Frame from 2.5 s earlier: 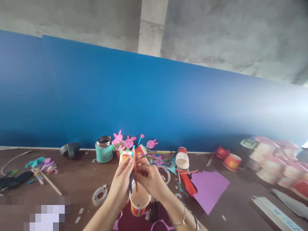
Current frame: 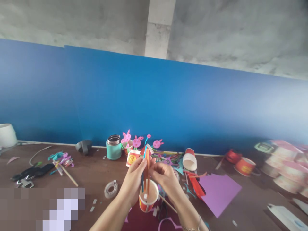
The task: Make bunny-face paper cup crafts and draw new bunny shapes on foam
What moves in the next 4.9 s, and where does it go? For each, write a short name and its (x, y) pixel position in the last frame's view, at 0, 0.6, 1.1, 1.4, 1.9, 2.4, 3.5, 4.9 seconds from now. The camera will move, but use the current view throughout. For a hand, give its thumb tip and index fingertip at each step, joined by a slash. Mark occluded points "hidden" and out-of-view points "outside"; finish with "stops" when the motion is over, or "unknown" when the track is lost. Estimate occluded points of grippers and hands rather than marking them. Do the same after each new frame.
bunch of blue and orange straws: (146, 172) (153, 174) (155, 175) (155, 175) (154, 181) (153, 191) (142, 175) (117, 161)
left hand: (150, 159)/(151, 158) (161, 166)/(161, 172) (163, 169)/(164, 179) (163, 169)/(163, 180) (164, 171)/(165, 183) (165, 174)/(166, 179) (150, 161)/(152, 165) (123, 147)/(128, 147)
right hand: (149, 170)/(150, 174) (160, 159)/(158, 168) (163, 159)/(161, 169) (162, 161)/(158, 160) (162, 160)/(161, 163) (158, 163)/(157, 169) (162, 161)/(157, 162) (117, 199)/(115, 195)

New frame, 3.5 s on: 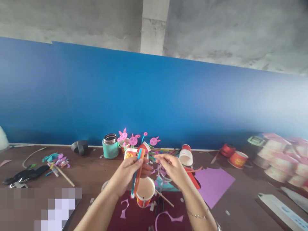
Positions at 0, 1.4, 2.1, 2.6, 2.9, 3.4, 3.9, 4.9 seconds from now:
bunch of blue and orange straws: (138, 172) (112, 159) (130, 181) (137, 191) (134, 191) (133, 193) (136, 194) (131, 191)
roll of clear tape: (105, 186) (107, 193) (146, 191) (146, 195) (144, 194) stops
left hand: (146, 158)/(148, 162) (118, 145)/(123, 145) (138, 178)/(139, 181) (146, 191)/(150, 189) (144, 189)/(148, 186) (144, 189)/(148, 193) (143, 192)/(148, 186) (141, 187)/(144, 183)
right hand: (158, 157)/(154, 159) (114, 197)/(112, 193) (148, 183)/(145, 192) (148, 189)/(148, 195) (149, 186)/(148, 196) (151, 191)/(148, 198) (147, 189)/(147, 200) (148, 190)/(146, 193)

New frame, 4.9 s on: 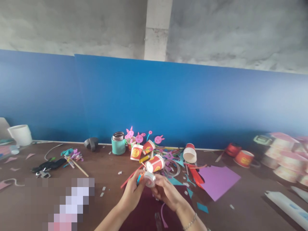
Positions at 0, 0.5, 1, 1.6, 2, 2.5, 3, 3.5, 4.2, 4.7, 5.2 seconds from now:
bunch of blue and orange straws: (139, 180) (143, 185) (138, 181) (138, 182) (142, 186) (142, 186) (143, 188) (142, 186) (142, 185) (143, 187) (137, 180)
roll of clear tape: (149, 179) (151, 180) (150, 180) (150, 181) (151, 183) (151, 184) (153, 185) (152, 185) (151, 182) (152, 184) (151, 177)
left hand: (147, 177)/(150, 175) (142, 186)/(150, 173) (147, 178)/(150, 173) (148, 180)/(150, 175) (147, 184)/(152, 178) (147, 184)/(152, 178) (146, 186)/(153, 181) (147, 184)/(152, 179) (144, 184)/(151, 176) (145, 187)/(152, 181) (145, 178)/(146, 169)
right hand: (154, 181)/(152, 183) (150, 180)/(150, 184) (154, 180)/(152, 185) (154, 181)/(151, 187) (152, 182)/(151, 188) (153, 184)/(151, 189) (153, 182)/(151, 191) (154, 183)/(151, 189) (154, 183)/(148, 186) (150, 183)/(150, 190) (148, 182)/(147, 183)

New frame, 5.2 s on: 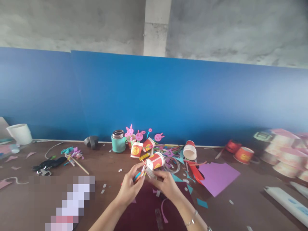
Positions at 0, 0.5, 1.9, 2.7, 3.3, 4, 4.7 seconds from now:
bunch of blue and orange straws: (138, 177) (140, 179) (140, 179) (139, 192) (141, 200) (144, 201) (142, 197)
left hand: (145, 175)/(146, 166) (146, 176)/(146, 179) (148, 175)/(143, 182) (151, 178)/(151, 184) (151, 179)/(155, 191) (153, 179)/(157, 193) (153, 182)/(156, 188)
right hand: (148, 179)/(148, 180) (150, 180)/(148, 180) (150, 181)/(149, 182) (152, 172)/(153, 169) (151, 174)/(153, 169) stops

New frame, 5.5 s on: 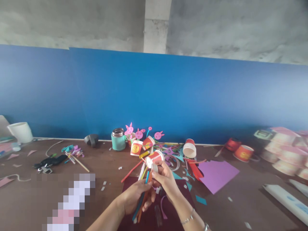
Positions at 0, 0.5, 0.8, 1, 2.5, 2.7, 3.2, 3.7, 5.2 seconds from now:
bunch of blue and orange straws: (143, 196) (144, 200) (144, 202) (145, 197) (144, 176) (144, 177) (145, 177) (145, 176) (141, 175)
roll of clear tape: (154, 169) (153, 171) (153, 172) (155, 170) (156, 175) (156, 175) (155, 175) (154, 175) (153, 182)
left hand: (154, 180)/(158, 186) (154, 182)/(159, 191) (155, 184)/(160, 193) (155, 185)/(158, 189) (151, 175)/(148, 183) (150, 176)/(148, 186) (149, 177)/(149, 183) (151, 175)/(146, 186) (148, 173)/(148, 180)
right hand: (152, 171)/(155, 165) (150, 173)/(153, 167) (150, 174)/(153, 167) (152, 171)/(155, 166) (152, 170)/(154, 176) (151, 170)/(153, 177) (151, 170)/(152, 175) (151, 170)/(151, 171) (155, 165)/(151, 167)

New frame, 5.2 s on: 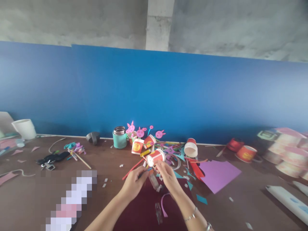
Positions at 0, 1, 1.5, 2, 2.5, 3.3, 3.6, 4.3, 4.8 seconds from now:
bunch of blue and orange straws: (142, 173) (142, 169) (146, 172) (148, 187) (145, 183) (140, 169) (139, 168) (145, 182) (146, 184)
roll of clear tape: (154, 180) (154, 175) (155, 173) (153, 174) (151, 175) (152, 173) (152, 173) (152, 174) (152, 168)
left hand: (149, 171)/(148, 178) (145, 167)/(145, 174) (149, 172)/(147, 181) (156, 185)/(150, 196) (152, 183)/(149, 192) (145, 167)/(141, 177) (145, 165)/(143, 172) (154, 180)/(151, 188) (154, 183)/(149, 191)
right hand: (156, 164)/(152, 166) (152, 172)/(152, 174) (154, 169)/(152, 171) (154, 171)/(150, 166) (149, 172)/(147, 167) (151, 172)/(148, 167) (151, 174)/(148, 166) (156, 169)/(150, 166) (153, 171)/(152, 161)

